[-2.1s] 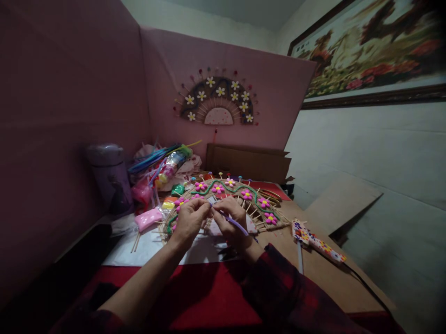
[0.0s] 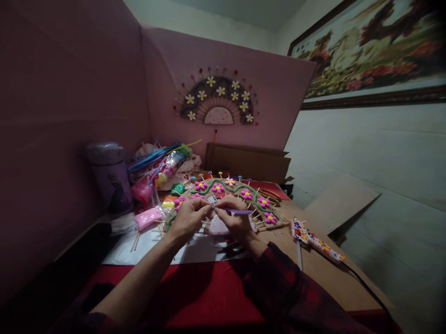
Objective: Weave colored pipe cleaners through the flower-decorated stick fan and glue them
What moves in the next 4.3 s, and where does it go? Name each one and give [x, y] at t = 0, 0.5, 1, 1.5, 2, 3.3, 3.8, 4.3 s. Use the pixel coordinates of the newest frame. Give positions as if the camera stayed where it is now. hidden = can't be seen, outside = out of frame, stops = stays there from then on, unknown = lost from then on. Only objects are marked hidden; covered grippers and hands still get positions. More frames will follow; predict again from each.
purple stick-shaped craft tool: [236, 212] [235, 211] [229, 208] [231, 205] [230, 204] [232, 207] [224, 222] [234, 213]

